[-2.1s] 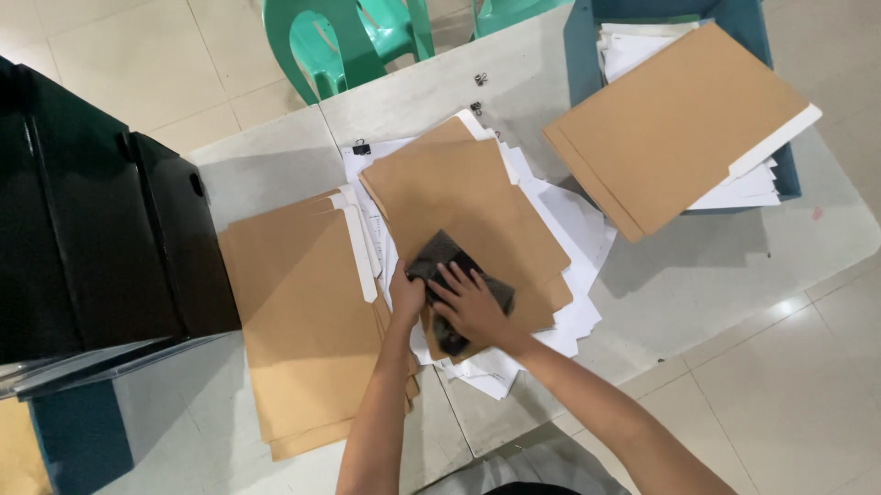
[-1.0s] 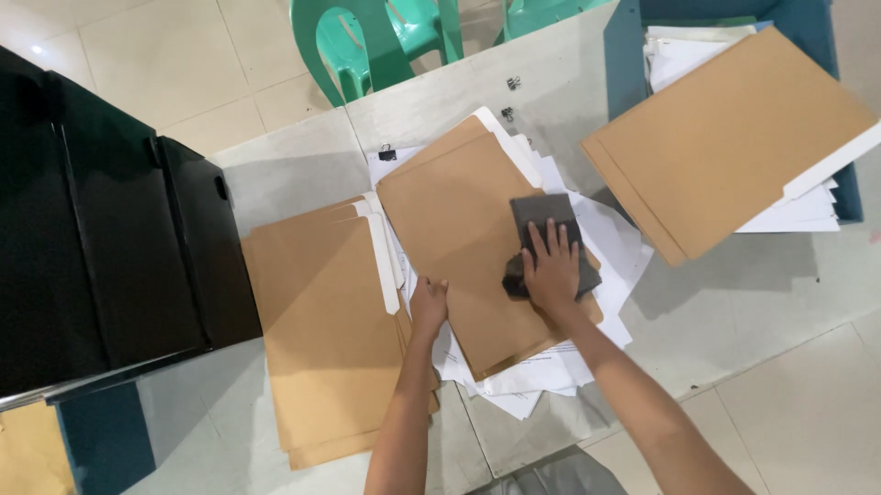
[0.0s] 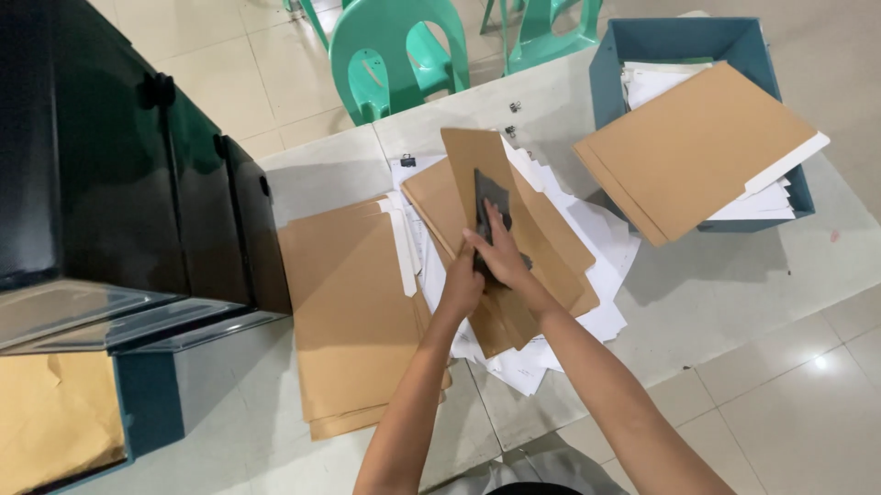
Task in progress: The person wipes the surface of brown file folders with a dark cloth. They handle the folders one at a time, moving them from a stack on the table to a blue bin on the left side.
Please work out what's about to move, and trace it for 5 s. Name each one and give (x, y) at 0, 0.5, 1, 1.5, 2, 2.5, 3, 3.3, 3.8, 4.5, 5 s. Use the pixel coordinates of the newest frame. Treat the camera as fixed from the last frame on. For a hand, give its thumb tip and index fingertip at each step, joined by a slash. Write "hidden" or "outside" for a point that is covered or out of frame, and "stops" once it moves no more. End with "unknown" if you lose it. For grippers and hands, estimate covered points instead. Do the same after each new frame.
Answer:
dark cloth: (496, 224) (472, 217) (432, 251) (550, 216) (571, 205) (532, 228) (522, 270) (567, 224) (492, 249) (458, 193) (537, 222)
brown file folder: (496, 237) (384, 218) (365, 294) (358, 303) stops
brown file folder: (548, 247) (548, 247) (548, 247) (548, 247) (505, 210) (502, 206) (505, 207) (498, 209) (500, 214) (495, 208) (500, 213)
left hand: (473, 269)/(475, 235) (421, 263)/(411, 248) (396, 328)/(377, 295) (477, 266)/(454, 249) (477, 262)/(442, 237) (474, 267)/(448, 237) (471, 268)/(444, 235) (473, 269)/(445, 236) (467, 274)/(438, 246) (465, 273)/(433, 243) (469, 268)/(443, 244)
right hand: (471, 226)/(489, 198) (446, 198)/(450, 180) (431, 245)/(439, 232) (554, 209)/(562, 199) (571, 202)/(578, 191) (505, 244)/(510, 214) (504, 287)/(496, 260) (547, 228)/(547, 204) (480, 269)/(466, 246) (446, 207)/(436, 185) (510, 229)/(514, 205)

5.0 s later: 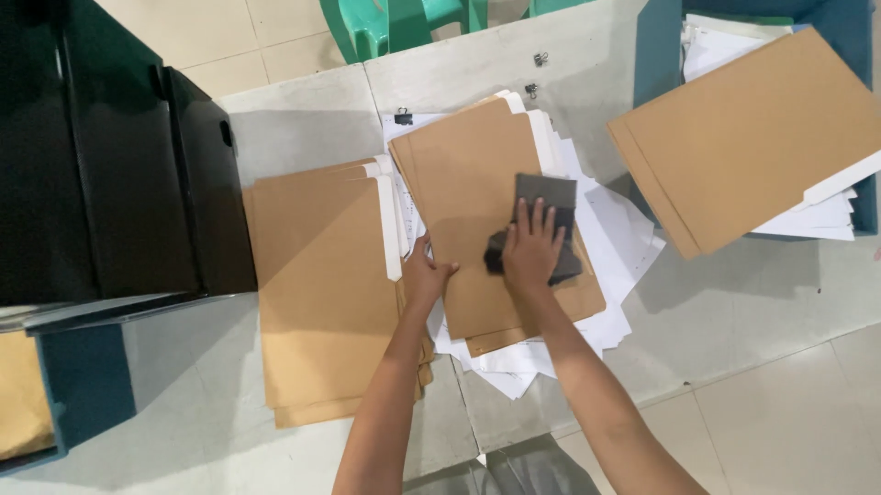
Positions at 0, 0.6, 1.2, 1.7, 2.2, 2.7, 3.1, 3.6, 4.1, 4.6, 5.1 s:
dark cloth: (538, 227) (574, 280) (487, 250) (583, 247) (489, 298) (524, 189) (500, 205) (452, 195) (484, 262) (518, 246) (507, 245)
brown file folder: (496, 224) (493, 229) (498, 217) (479, 229) (491, 238) (487, 244) (498, 243) (501, 241) (494, 240) (493, 240) (460, 185)
left hand: (456, 267)/(429, 236) (445, 263)/(432, 252) (467, 290)/(466, 268) (435, 259)/(427, 238) (450, 273)/(433, 255) (458, 273)/(434, 268) (455, 274)/(434, 268) (458, 269)/(435, 260) (452, 268)/(440, 266) (460, 271)/(434, 241) (484, 306)/(472, 225)
right hand: (507, 231)/(514, 203) (548, 279)/(560, 250) (464, 249)/(481, 201) (559, 239)/(579, 221) (461, 306)/(466, 265) (501, 186)/(522, 152) (475, 214)/(491, 173) (427, 207)/(430, 169) (458, 273)/(466, 237) (498, 240)/(517, 212) (483, 216)/(500, 162)

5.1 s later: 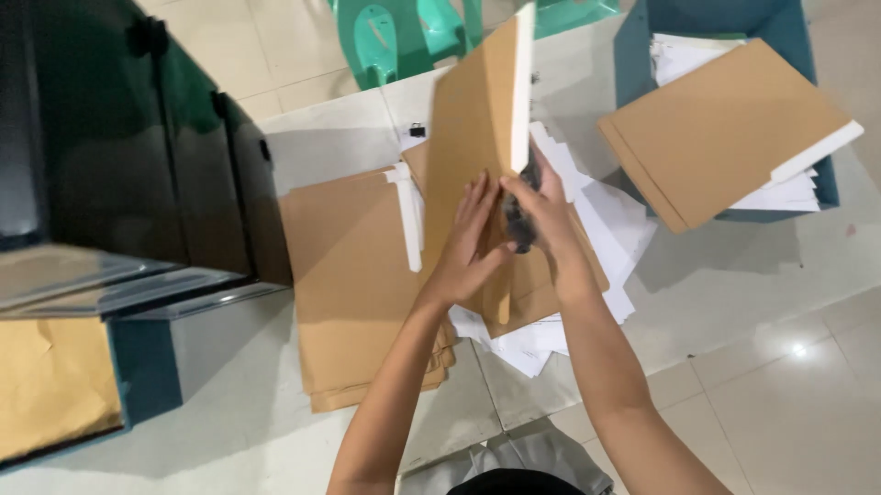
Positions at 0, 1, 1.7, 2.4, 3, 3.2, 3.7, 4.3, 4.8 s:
dark cloth: (523, 203) (547, 226) (524, 241) (498, 226) (470, 167) (533, 161) (547, 244) (521, 283) (515, 205)
brown file folder: (479, 162) (355, 279) stops
brown file folder: (537, 282) (497, 216) (514, 214) (512, 215) (512, 213) (513, 211) (510, 212) (515, 216) (517, 200)
left hand: (509, 248)/(495, 182) (488, 243)/(448, 226) (485, 248)/(454, 209) (480, 245)/(446, 212) (481, 247)/(446, 215) (484, 245)/(448, 212) (483, 245)/(450, 216) (476, 244)/(459, 228) (494, 253)/(493, 213)
right hand: (502, 177)/(513, 137) (557, 202)/(561, 200) (502, 251)/(502, 221) (487, 238)/(474, 214) (452, 177)/(445, 153) (510, 169)/(514, 143) (527, 252)/(526, 223) (500, 294)/(507, 260) (506, 201)/(520, 185)

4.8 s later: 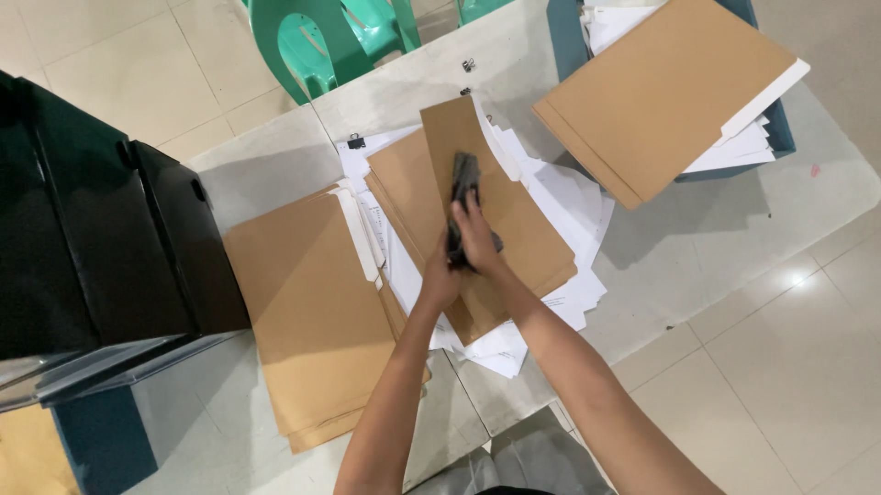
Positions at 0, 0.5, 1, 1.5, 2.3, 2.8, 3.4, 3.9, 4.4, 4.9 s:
dark cloth: (467, 210) (542, 197) (464, 278) (493, 169) (422, 204) (505, 246) (518, 273) (535, 254) (534, 216) (399, 300)
brown file folder: (467, 206) (447, 167) (462, 239) (455, 237) (472, 239) (458, 237) (456, 237) (461, 229) (478, 169) (324, 258)
left hand: (451, 264)/(444, 224) (406, 232)/(369, 208) (414, 278)/(392, 245) (428, 273)/(400, 242) (431, 272)/(407, 263) (415, 270)/(409, 264) (410, 269)/(404, 258) (441, 260)/(425, 237) (442, 250)/(389, 237) (344, 288)/(355, 284)
right hand: (456, 209)/(469, 189) (520, 168)/(525, 158) (448, 304)/(440, 272) (471, 171)/(476, 145) (413, 219)/(397, 198) (484, 239)/(500, 215) (493, 274)/(501, 247) (511, 252)/(529, 226) (526, 204)/(535, 185) (394, 285)/(390, 275)

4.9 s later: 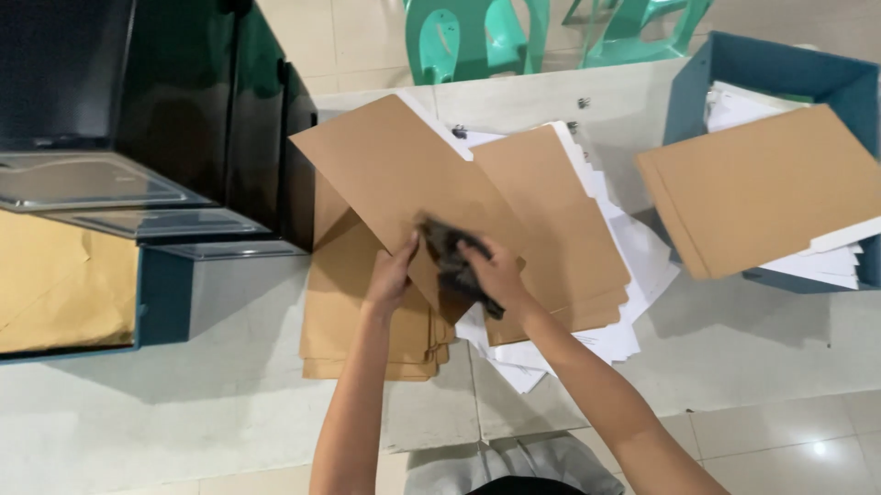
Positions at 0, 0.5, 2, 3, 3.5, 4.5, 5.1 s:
dark cloth: (460, 263) (466, 273) (583, 200) (501, 174) (581, 178) (532, 239) (604, 225)
brown file folder: (406, 203) (378, 245) stops
brown file folder: (548, 220) (548, 220) (535, 232) (536, 227) (533, 228) (539, 232) (545, 201)
left hand: (415, 235)/(421, 238) (346, 270)/(318, 240) (504, 270)/(477, 220) (507, 264)/(474, 215) (505, 264)/(476, 217) (496, 252)/(487, 223) (527, 220)/(523, 188)
right hand: (462, 247)/(459, 239) (466, 250)/(471, 250) (561, 202)/(566, 177) (481, 186)/(475, 162) (557, 182)/(563, 158) (508, 237)/(523, 216) (596, 206)/(613, 178)

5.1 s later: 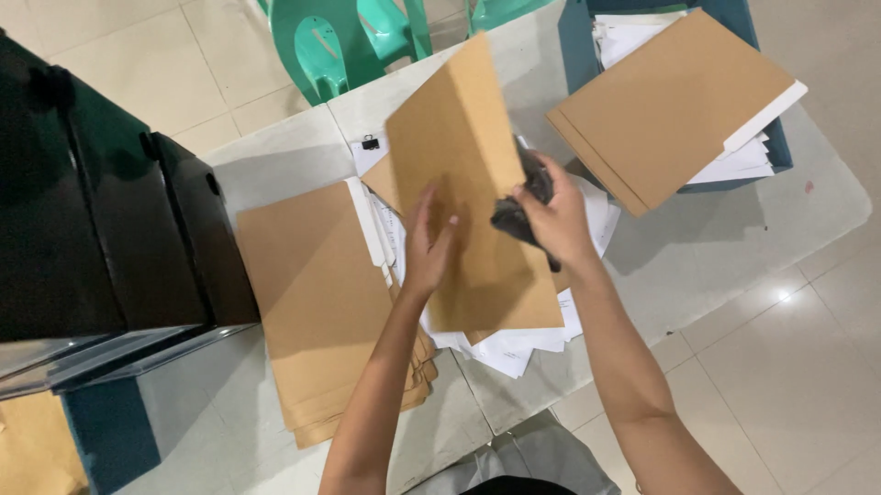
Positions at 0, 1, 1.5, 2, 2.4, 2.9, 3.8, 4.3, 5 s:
dark cloth: (527, 206) (525, 206) (504, 245) (470, 237) (485, 145) (439, 206) (468, 209) (429, 259) (521, 239)
brown file folder: (468, 193) (455, 208) (457, 203) (470, 214) (460, 215) (465, 210) (484, 180) (342, 228) (328, 286)
left hand: (454, 222)/(441, 189) (448, 259)/(413, 244) (452, 256)/(412, 235) (450, 260)/(418, 233) (454, 259)/(417, 234) (443, 260)/(412, 236) (464, 262)/(455, 222) (404, 270)/(395, 247) (428, 261)/(402, 243)
right hand: (514, 190)/(521, 157) (498, 209)/(504, 183) (487, 258)/(477, 234) (456, 256)/(438, 236) (465, 144)/(464, 119) (428, 223)/(410, 202) (446, 203)/(470, 161) (403, 237)/(410, 222) (517, 217)/(527, 214)

